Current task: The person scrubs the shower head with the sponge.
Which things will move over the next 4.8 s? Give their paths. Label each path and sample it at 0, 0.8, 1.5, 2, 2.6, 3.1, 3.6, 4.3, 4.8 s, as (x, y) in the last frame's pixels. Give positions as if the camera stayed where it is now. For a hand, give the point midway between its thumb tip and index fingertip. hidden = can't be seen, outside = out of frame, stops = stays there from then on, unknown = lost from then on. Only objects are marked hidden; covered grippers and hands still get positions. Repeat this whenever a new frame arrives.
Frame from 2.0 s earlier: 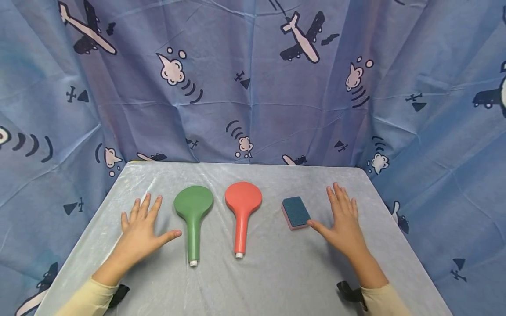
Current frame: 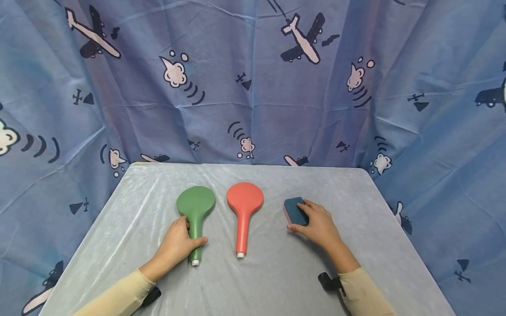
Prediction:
green shower head: (195, 214) (191, 209) (187, 202) (190, 192) (200, 185) (213, 186) (223, 189) stops
blue and pink sponge: (296, 212) (296, 212) (298, 210) (300, 205) (293, 195) (275, 186) (265, 177) (252, 184) (257, 179)
left hand: (206, 227) (195, 228) (186, 217) (189, 209) (197, 203) (208, 204) (216, 208) stops
right hand: (302, 213) (303, 214) (306, 212) (309, 206) (301, 199) (284, 192) (274, 182) (262, 190) (266, 186)

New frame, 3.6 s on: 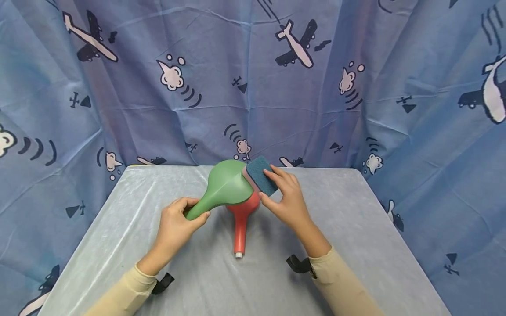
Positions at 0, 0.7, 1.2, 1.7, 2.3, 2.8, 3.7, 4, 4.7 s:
blue and pink sponge: (262, 176) (249, 184) (254, 179) (260, 176) (252, 174) (247, 169) (246, 163) (232, 178) (251, 168)
right hand: (270, 182) (259, 190) (263, 186) (268, 182) (260, 182) (256, 176) (255, 168) (244, 181) (260, 175)

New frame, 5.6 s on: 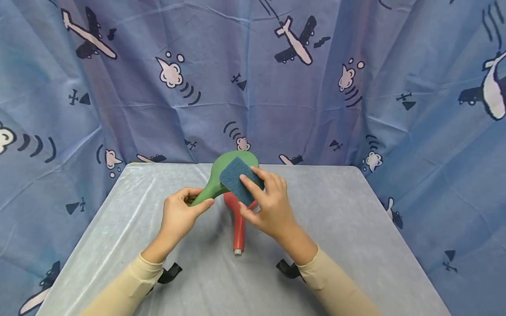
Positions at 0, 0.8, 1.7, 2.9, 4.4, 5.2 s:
blue and pink sponge: (241, 181) (235, 181) (250, 171) (271, 159) (263, 164) (258, 167)
right hand: (252, 188) (247, 191) (263, 179) (283, 167) (278, 167) (273, 168)

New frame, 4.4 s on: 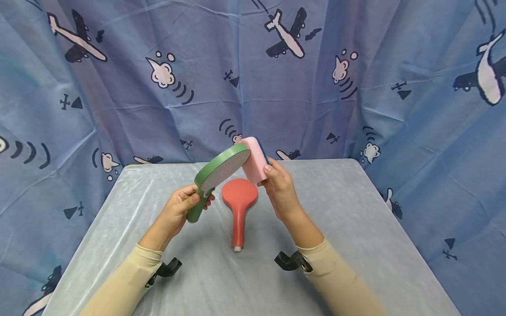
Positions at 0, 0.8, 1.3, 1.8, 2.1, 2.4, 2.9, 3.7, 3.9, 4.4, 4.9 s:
green shower head: (215, 176) (213, 169) (221, 182) (227, 188) (230, 192) (230, 193) (227, 192) (226, 189) (226, 188) (223, 177) (218, 170)
blue and pink sponge: (255, 161) (250, 164) (257, 166) (262, 160) (259, 164) (252, 166) (246, 165) (244, 166) (243, 167) (257, 164) (256, 158)
right hand: (270, 163) (266, 165) (269, 164) (280, 159) (270, 162) (261, 167) (252, 169) (254, 170) (254, 171) (266, 172) (269, 167)

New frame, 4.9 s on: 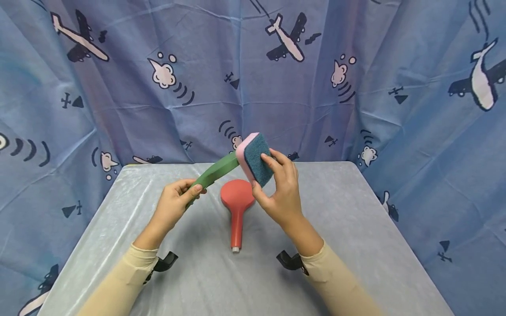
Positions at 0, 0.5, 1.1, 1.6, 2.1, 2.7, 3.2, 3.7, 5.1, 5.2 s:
green shower head: (218, 170) (225, 177) (229, 179) (229, 177) (229, 174) (227, 174) (228, 172) (228, 171) (224, 166) (225, 165)
blue and pink sponge: (256, 159) (244, 162) (246, 166) (249, 164) (240, 177) (264, 158) (254, 166) (245, 181) (250, 178) (252, 171)
left hand: (212, 185) (224, 193) (228, 195) (226, 194) (226, 193) (225, 193) (225, 192) (224, 191) (223, 186) (226, 186)
right hand: (269, 167) (255, 173) (256, 176) (262, 172) (252, 185) (272, 170) (267, 175) (258, 189) (259, 186) (261, 181)

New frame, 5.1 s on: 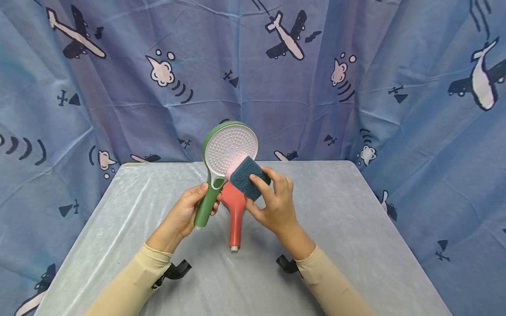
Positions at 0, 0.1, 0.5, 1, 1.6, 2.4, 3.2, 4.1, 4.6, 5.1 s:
green shower head: (223, 165) (224, 164) (224, 163) (226, 158) (230, 165) (229, 166) (232, 173) (228, 181) (226, 187) (222, 188)
blue and pink sponge: (249, 177) (251, 170) (245, 167) (236, 180) (250, 169) (243, 188) (250, 178) (248, 183) (246, 185) (239, 187)
left hand: (222, 185) (225, 186) (230, 185) (231, 185) (235, 188) (237, 189) (239, 188) (227, 174) (224, 178) (218, 176)
right hand: (258, 186) (260, 181) (255, 178) (249, 188) (259, 183) (255, 197) (260, 188) (258, 192) (258, 193) (249, 196)

